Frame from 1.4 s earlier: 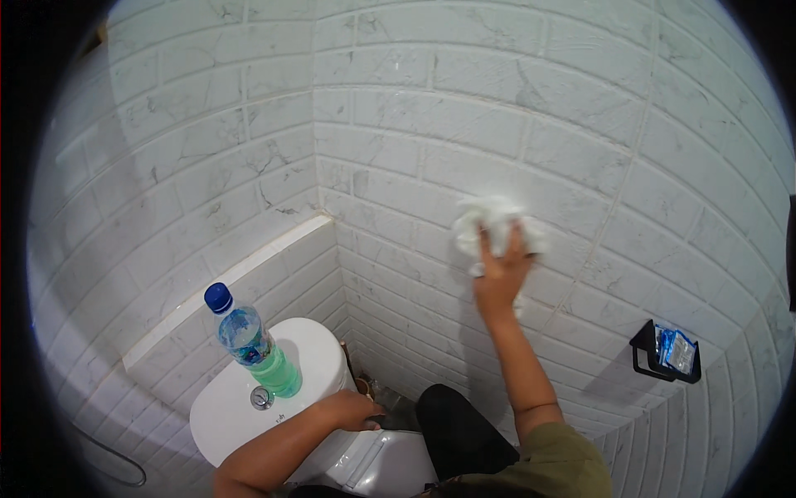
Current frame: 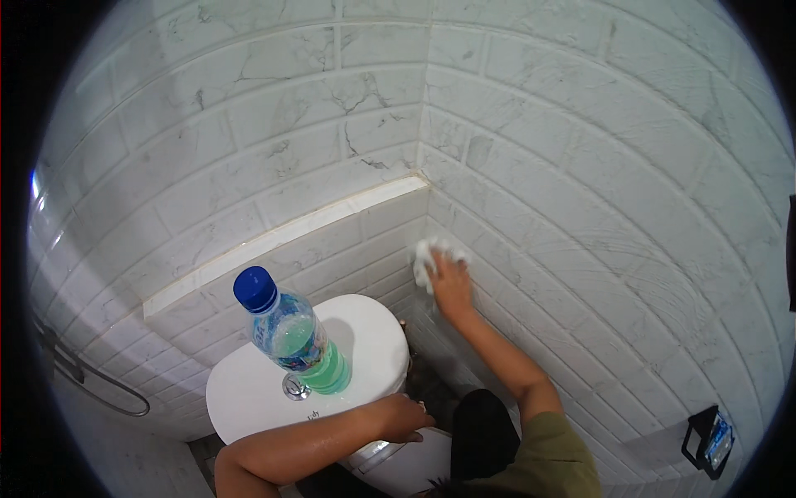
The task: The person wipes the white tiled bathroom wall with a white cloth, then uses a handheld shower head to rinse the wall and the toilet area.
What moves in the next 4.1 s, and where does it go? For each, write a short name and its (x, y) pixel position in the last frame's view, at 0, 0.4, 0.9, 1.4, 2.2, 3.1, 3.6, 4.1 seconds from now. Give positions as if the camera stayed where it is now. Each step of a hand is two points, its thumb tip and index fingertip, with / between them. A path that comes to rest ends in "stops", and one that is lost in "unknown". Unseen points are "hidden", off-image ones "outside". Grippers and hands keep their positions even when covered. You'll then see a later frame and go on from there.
white cloth: (437, 261) (462, 292) (430, 351) (484, 245) (484, 238) (689, 283) (623, 196) (447, 162)
left hand: (418, 440)/(432, 423) (423, 432)/(437, 415) (444, 361)/(411, 339) (502, 252)/(481, 225) (502, 264)/(501, 241) (686, 312)/(707, 283) (637, 211)/(618, 161) (461, 162)/(422, 151)
right hand: (438, 276)/(433, 262) (457, 305)/(455, 294) (439, 364)/(447, 343) (426, 404)/(419, 389) (407, 407)/(400, 380) (446, 388)/(431, 390) (444, 388)/(431, 388) (425, 381)/(414, 385)

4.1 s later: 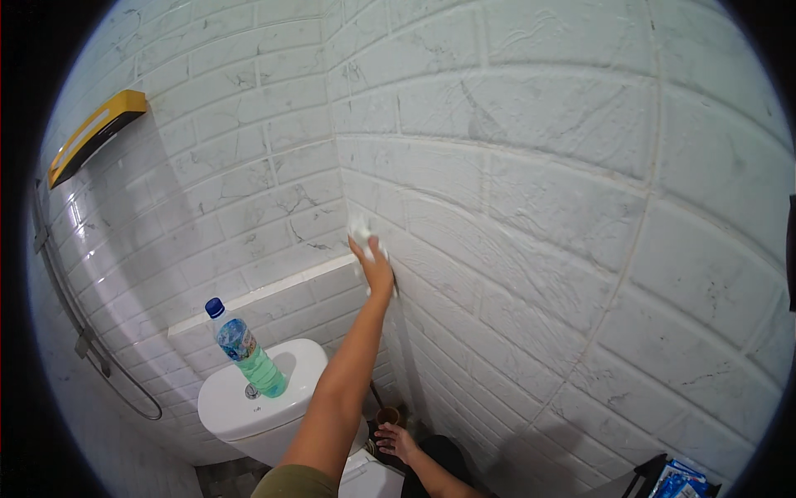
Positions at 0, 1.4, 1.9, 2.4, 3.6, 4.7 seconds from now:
white cloth: (366, 240) (459, 347) (386, 175) (506, 221) (459, 225) (396, 217)
left hand: (372, 238)/(350, 234) (484, 365)/(469, 332) (402, 185)/(365, 163) (523, 272)/(490, 212) (487, 262)/(438, 217) (412, 221)/(377, 201)

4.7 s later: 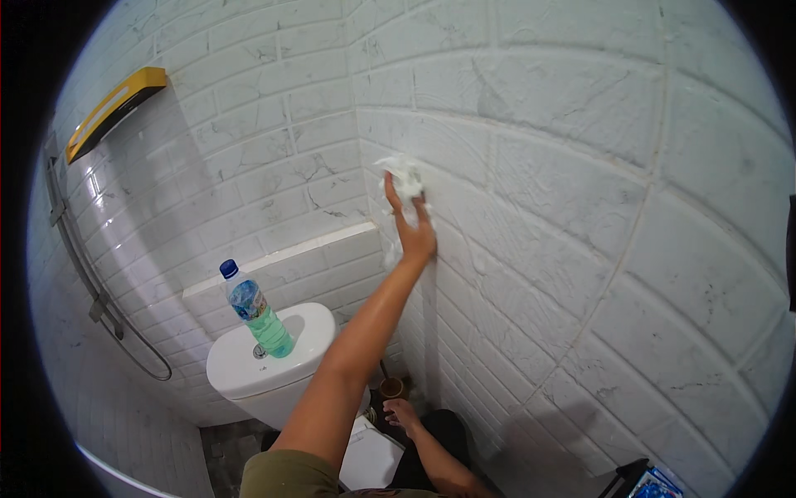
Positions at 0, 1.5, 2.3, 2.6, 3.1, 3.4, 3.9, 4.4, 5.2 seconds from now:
white cloth: (404, 189) (402, 284) (391, 404) (402, 359) (454, 370) (441, 298) (446, 393) (428, 371) (479, 342)
left hand: (419, 194)/(386, 173) (409, 288)/(387, 280) (385, 421)/(385, 405) (376, 425)/(384, 415) (376, 422)/(380, 415) (378, 428)/(384, 422) (378, 432)/(382, 426) (379, 431)/(384, 424) (383, 427)/(388, 421)
right hand: (385, 403)/(384, 404) (368, 421)/(372, 421) (392, 408)/(396, 400) (407, 352)/(417, 344) (446, 380)/(442, 370) (447, 317)/(437, 299) (441, 390)/(436, 381) (422, 381)/(420, 374) (484, 364)/(464, 345)

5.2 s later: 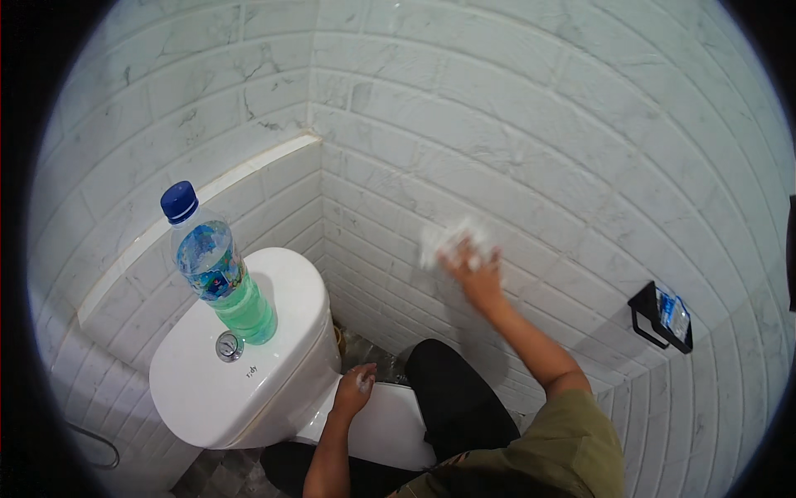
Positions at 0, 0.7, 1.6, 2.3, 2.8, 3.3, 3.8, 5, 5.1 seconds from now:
white cloth: (455, 244) (555, 162) (433, 183) (436, 158) (390, 55) (366, 31) (394, 241) (393, 323) (392, 320)
right hand: (463, 266)/(443, 250) (548, 193)/(544, 158) (436, 195)/(405, 186) (435, 178)/(404, 170) (387, 72)/(369, 46) (364, 40)/(346, 18) (401, 250)/(377, 238) (392, 335)/(383, 331) (392, 332)/(382, 328)

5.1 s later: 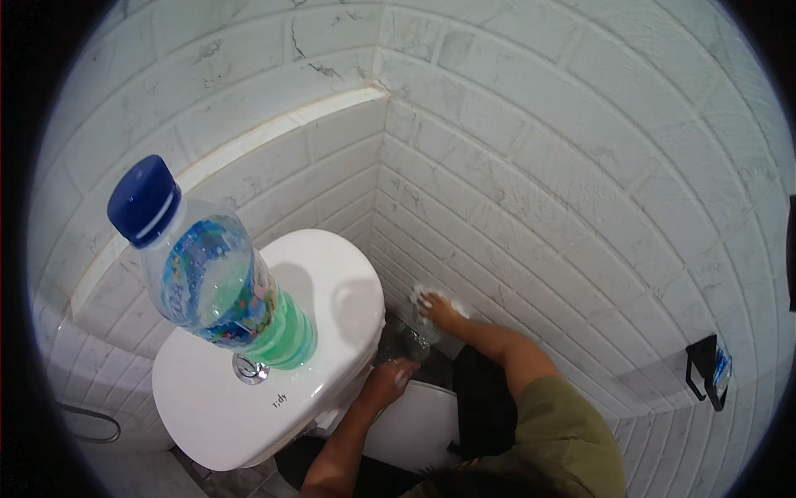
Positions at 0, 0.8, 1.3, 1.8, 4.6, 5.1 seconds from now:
white cloth: (432, 304) (547, 274) (617, 154) hidden hidden hidden
left hand: (409, 373)/(416, 368) (406, 372)/(412, 368) (443, 379)/(451, 374) (576, 381)/(589, 367) unknown
right hand: (429, 316)/(420, 310) (548, 291)/(539, 278) (582, 185)/(608, 151) unknown

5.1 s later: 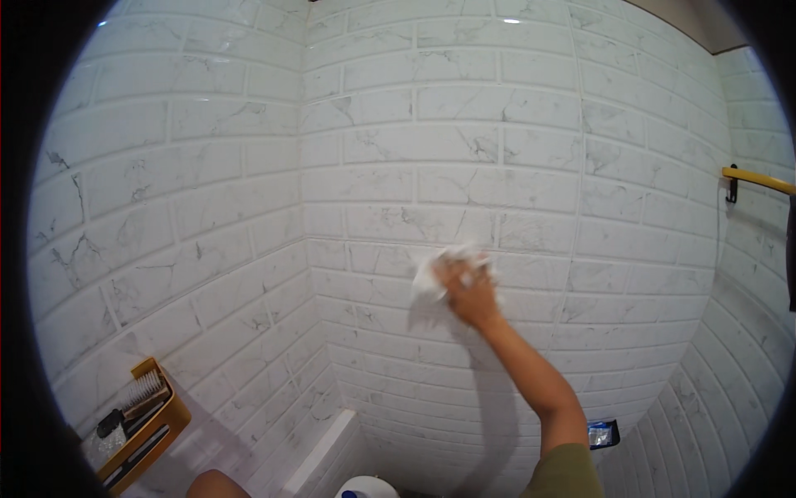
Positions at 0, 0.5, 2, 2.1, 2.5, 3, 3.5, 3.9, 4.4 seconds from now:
white cloth: (451, 274) (460, 294) (344, 343) (347, 339) (421, 245) (524, 242) (484, 302) (405, 384) outside
right hand: (452, 288)/(438, 266) (457, 309)/(437, 297) (352, 352)/(334, 343) (352, 349)/(334, 340) (415, 264)/(404, 237) (504, 257)/(519, 231) (473, 318)/(475, 296) (404, 391)/(408, 370) outside

